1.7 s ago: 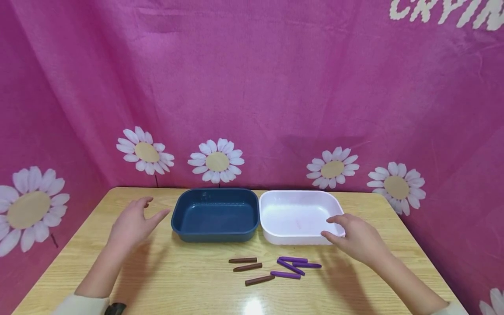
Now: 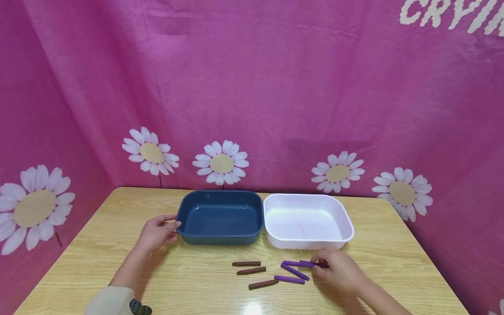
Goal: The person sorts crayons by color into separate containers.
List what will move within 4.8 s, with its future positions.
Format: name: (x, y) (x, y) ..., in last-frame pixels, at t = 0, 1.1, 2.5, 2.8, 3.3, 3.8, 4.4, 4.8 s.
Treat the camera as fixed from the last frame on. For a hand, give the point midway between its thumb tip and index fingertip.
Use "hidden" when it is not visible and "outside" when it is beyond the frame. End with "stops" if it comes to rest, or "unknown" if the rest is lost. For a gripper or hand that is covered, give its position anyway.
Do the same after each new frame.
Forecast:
purple crayon: (313, 263) (286, 232) (245, 223) (239, 224) (230, 228) (225, 231) hidden hidden
right hand: (313, 261) (286, 231) (248, 221) (242, 222) (233, 225) (230, 227) (230, 225) (233, 223)

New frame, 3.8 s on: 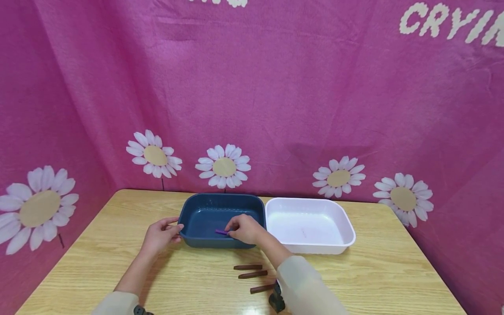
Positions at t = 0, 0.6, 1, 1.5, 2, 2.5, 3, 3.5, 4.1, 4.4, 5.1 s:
right hand: (232, 230) (232, 228) (235, 226) (241, 225) (254, 227) (270, 234) (286, 244) (299, 253) (305, 262) (303, 265) (306, 261)

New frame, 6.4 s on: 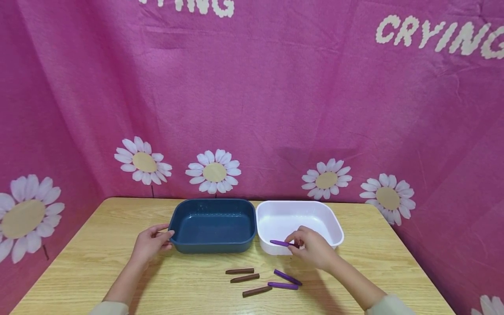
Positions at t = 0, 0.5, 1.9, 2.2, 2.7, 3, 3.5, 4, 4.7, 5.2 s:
purple crayon: (284, 244) (271, 234) (231, 230) (226, 232) stops
right hand: (289, 243) (275, 233) (238, 228) (233, 231) (233, 230) (237, 227) (248, 231) (261, 241) (280, 256) (291, 268)

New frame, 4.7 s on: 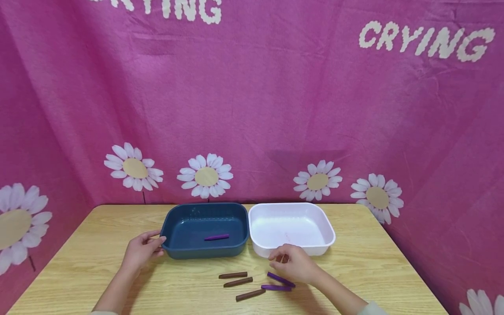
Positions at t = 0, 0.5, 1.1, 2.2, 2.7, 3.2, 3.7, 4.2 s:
purple crayon: (281, 279) (281, 279) (280, 280) (279, 265) (276, 254) (267, 247) (255, 238) (240, 234)
right hand: (272, 258) (283, 270) (283, 275) (283, 262) (281, 252) (273, 244) (261, 237) (247, 233)

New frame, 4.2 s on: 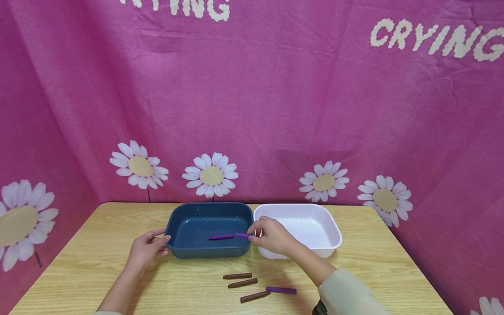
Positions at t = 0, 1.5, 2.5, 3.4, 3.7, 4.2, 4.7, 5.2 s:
purple crayon: (247, 235) (219, 239) hidden hidden hidden hidden hidden hidden
right hand: (252, 234) (228, 236) (235, 229) (247, 242) (252, 249) (260, 260) (272, 272) (282, 281)

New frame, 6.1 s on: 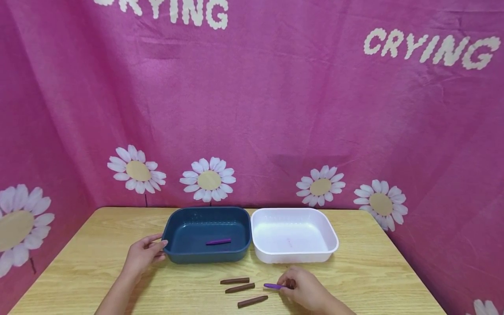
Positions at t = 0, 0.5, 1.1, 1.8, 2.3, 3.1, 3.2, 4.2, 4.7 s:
purple crayon: (278, 287) (277, 274) (272, 266) (267, 257) (264, 252) (257, 244) (255, 243) (240, 236) (231, 236)
right hand: (280, 283) (280, 270) (276, 263) (271, 255) (268, 250) (261, 242) (261, 241) (246, 233) (238, 234)

